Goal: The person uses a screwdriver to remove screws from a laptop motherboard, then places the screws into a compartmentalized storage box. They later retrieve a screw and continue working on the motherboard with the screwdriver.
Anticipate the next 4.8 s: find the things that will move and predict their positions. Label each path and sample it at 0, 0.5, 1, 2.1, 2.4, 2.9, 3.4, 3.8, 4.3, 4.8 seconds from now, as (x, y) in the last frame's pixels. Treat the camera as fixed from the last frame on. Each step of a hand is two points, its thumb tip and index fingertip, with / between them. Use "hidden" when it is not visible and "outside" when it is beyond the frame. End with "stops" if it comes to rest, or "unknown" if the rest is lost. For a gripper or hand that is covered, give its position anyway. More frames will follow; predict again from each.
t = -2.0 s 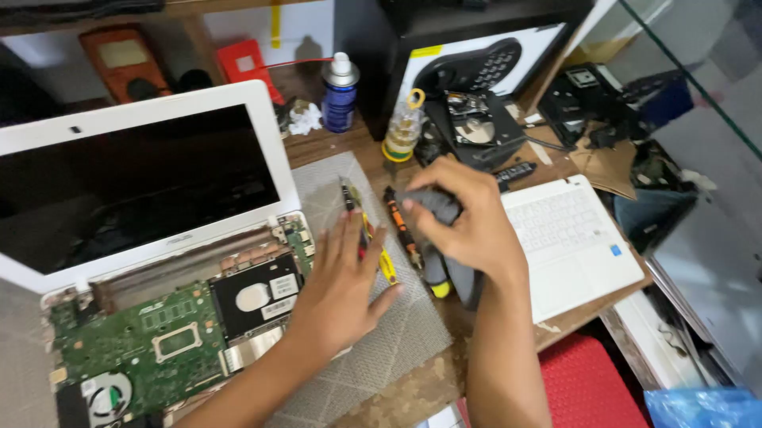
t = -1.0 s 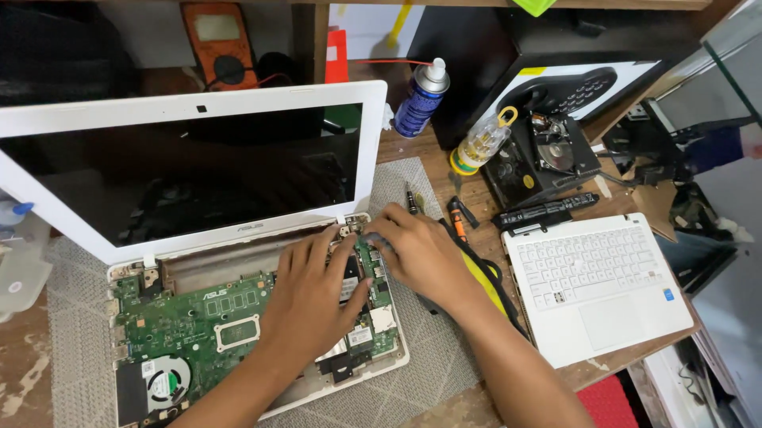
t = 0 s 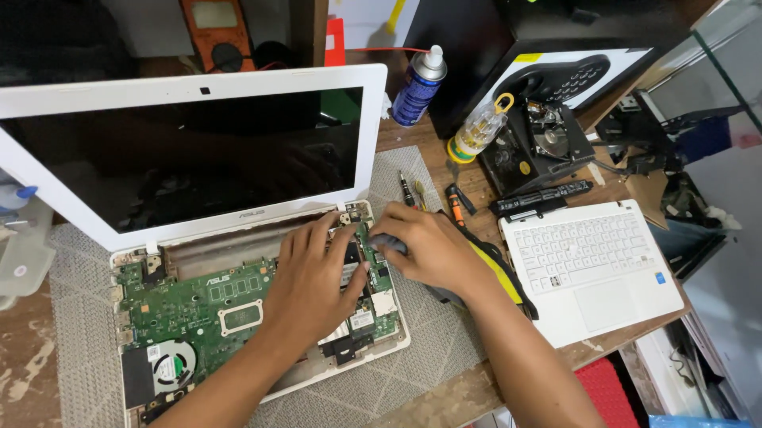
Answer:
gray and yellow cleaning cloth: (476, 259) (482, 263) (501, 272) (493, 265) (493, 263) (490, 263) (491, 265) (491, 264) (483, 267) (484, 268)
left hand: (365, 266)/(353, 226) (367, 267)/(355, 231) (364, 268)/(354, 229) (362, 267)/(359, 247) stops
right hand: (383, 249)/(376, 242) (388, 248)/(377, 245) (404, 262)/(401, 259) (383, 258)/(380, 249) (395, 260)/(390, 251) (390, 269)/(384, 263) (395, 273)/(387, 275) (395, 277)/(389, 277) (387, 301)/(379, 301) (393, 304)/(384, 302)

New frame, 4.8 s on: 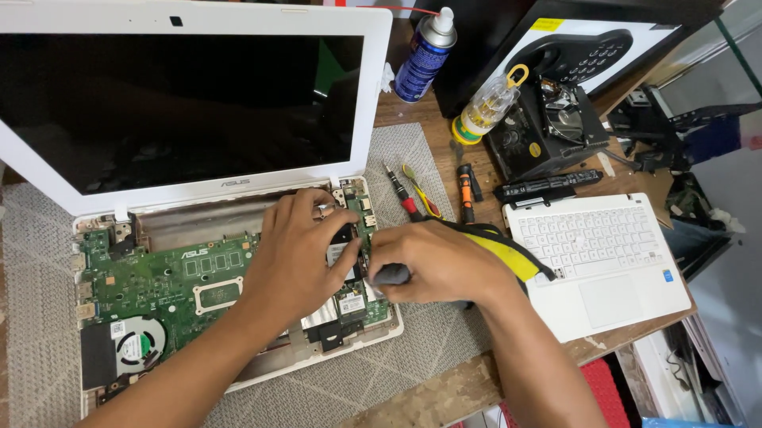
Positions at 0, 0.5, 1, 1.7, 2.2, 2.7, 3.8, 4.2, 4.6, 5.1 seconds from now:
right hand: (386, 287)/(377, 284) (384, 305)/(372, 300) (397, 302)/(388, 297) (389, 303)/(376, 295) (385, 301)/(372, 294) (397, 297)/(380, 290) (378, 284)/(366, 283) (387, 297)/(377, 292) (397, 299)/(387, 293) (392, 303)/(383, 294)

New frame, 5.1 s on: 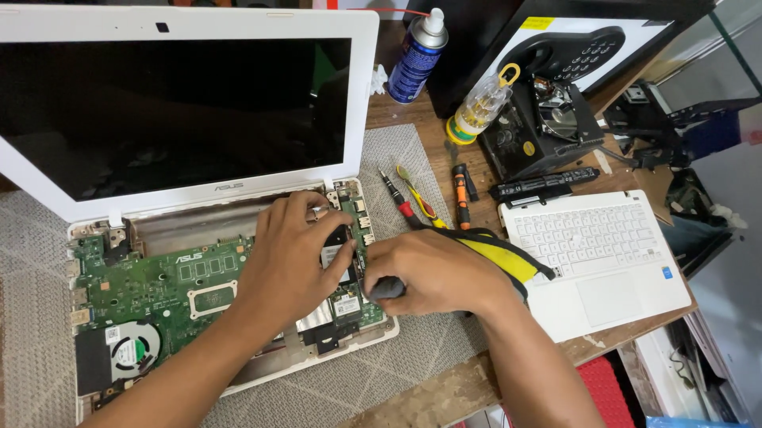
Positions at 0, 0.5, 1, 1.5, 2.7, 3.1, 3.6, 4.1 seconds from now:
gray and yellow cleaning cloth: (486, 253) (476, 252) (466, 255) (478, 249) (481, 253) (478, 252) (481, 248) (493, 243)
right hand: (386, 304)/(377, 295) (385, 313)/(372, 304) (375, 317)/(365, 310) (393, 302)/(382, 288) (380, 283)/(378, 281) (374, 286)/(371, 281) (371, 240)/(365, 230) (391, 257)/(390, 251)

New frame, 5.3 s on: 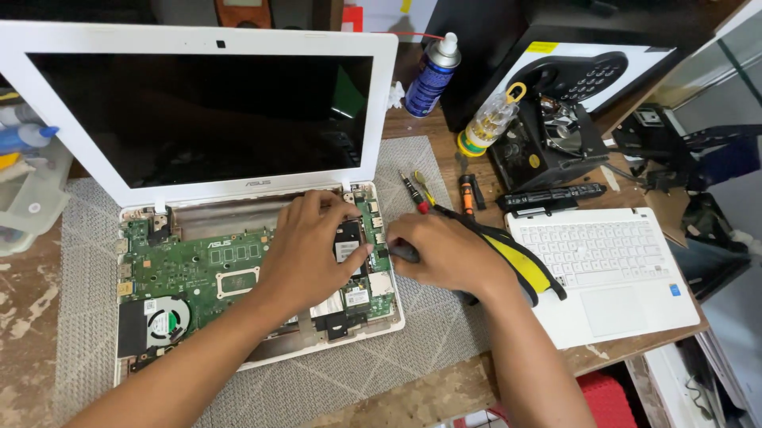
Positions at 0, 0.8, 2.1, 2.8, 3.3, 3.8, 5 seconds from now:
gray and yellow cleaning cloth: (500, 252) (504, 263) (431, 247) (402, 243) (402, 249) (421, 246) (445, 243)
black hard drive cover flap: (343, 241) (297, 255) (271, 259) stops
left hand: (363, 251)/(355, 217) (316, 242)/(305, 246) (253, 270)/(251, 264) stops
right hand: (395, 260)/(396, 253) (398, 250)/(394, 236) (328, 235)/(317, 229) (303, 248)/(302, 228) (315, 284)/(313, 270) (339, 280)/(331, 272) (353, 260)/(363, 250)

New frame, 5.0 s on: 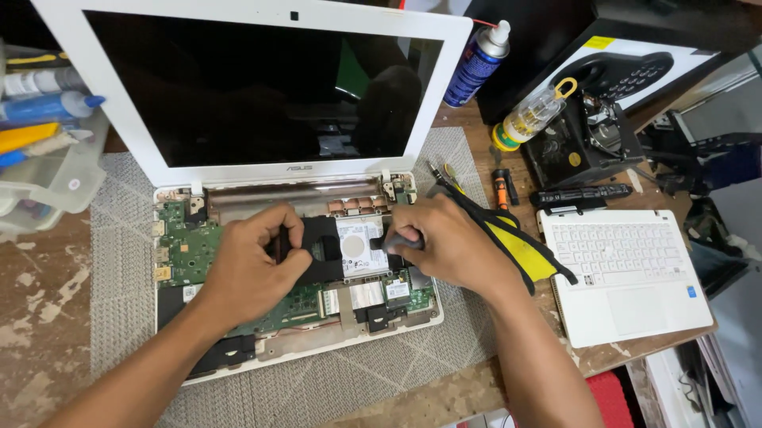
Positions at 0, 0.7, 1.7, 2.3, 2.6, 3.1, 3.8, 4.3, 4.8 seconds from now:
gray and yellow cleaning cloth: (500, 240) (459, 242) (454, 241) (494, 243) (468, 238) (461, 242) (458, 241) (451, 247) (470, 237)
left hand: (295, 255)/(297, 249) (296, 252)/(298, 250) (296, 254)/(296, 252) (294, 253)/(298, 251) (300, 253)/(302, 250) (290, 252)/(296, 244) (285, 244)/(286, 239) stops
right hand: (398, 254)/(416, 245) (354, 233)/(360, 235) (353, 237)/(359, 240) (391, 222)/(407, 220) (366, 245)/(371, 248) (360, 275)/(366, 270) (354, 257)/(362, 253) (356, 280)/(366, 279) (380, 269)/(376, 276)

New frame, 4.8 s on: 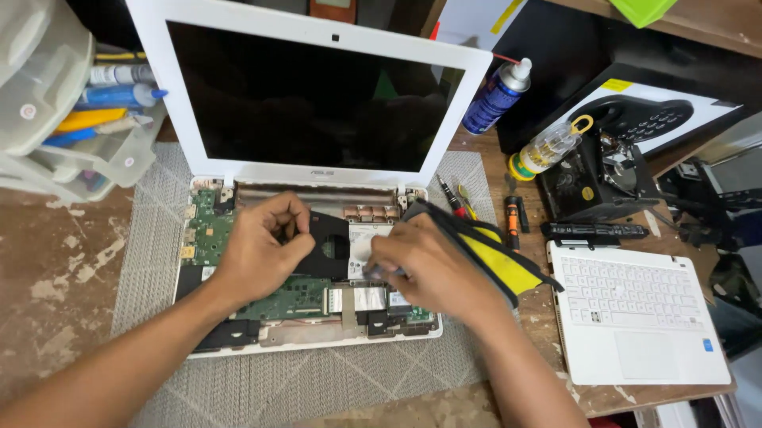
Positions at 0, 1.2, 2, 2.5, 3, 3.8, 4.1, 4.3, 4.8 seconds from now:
gray and yellow cleaning cloth: (476, 252) (510, 252) (496, 255) (475, 253) (489, 249) (502, 254) (507, 257) stops
right hand: (388, 273)/(383, 278) (417, 268)/(425, 263) (392, 240)/(400, 235) (373, 240)/(372, 236) (392, 243)/(403, 230) (399, 248)/(411, 238) (400, 251)/(420, 244) (401, 241)/(420, 238) (412, 276)/(423, 274)

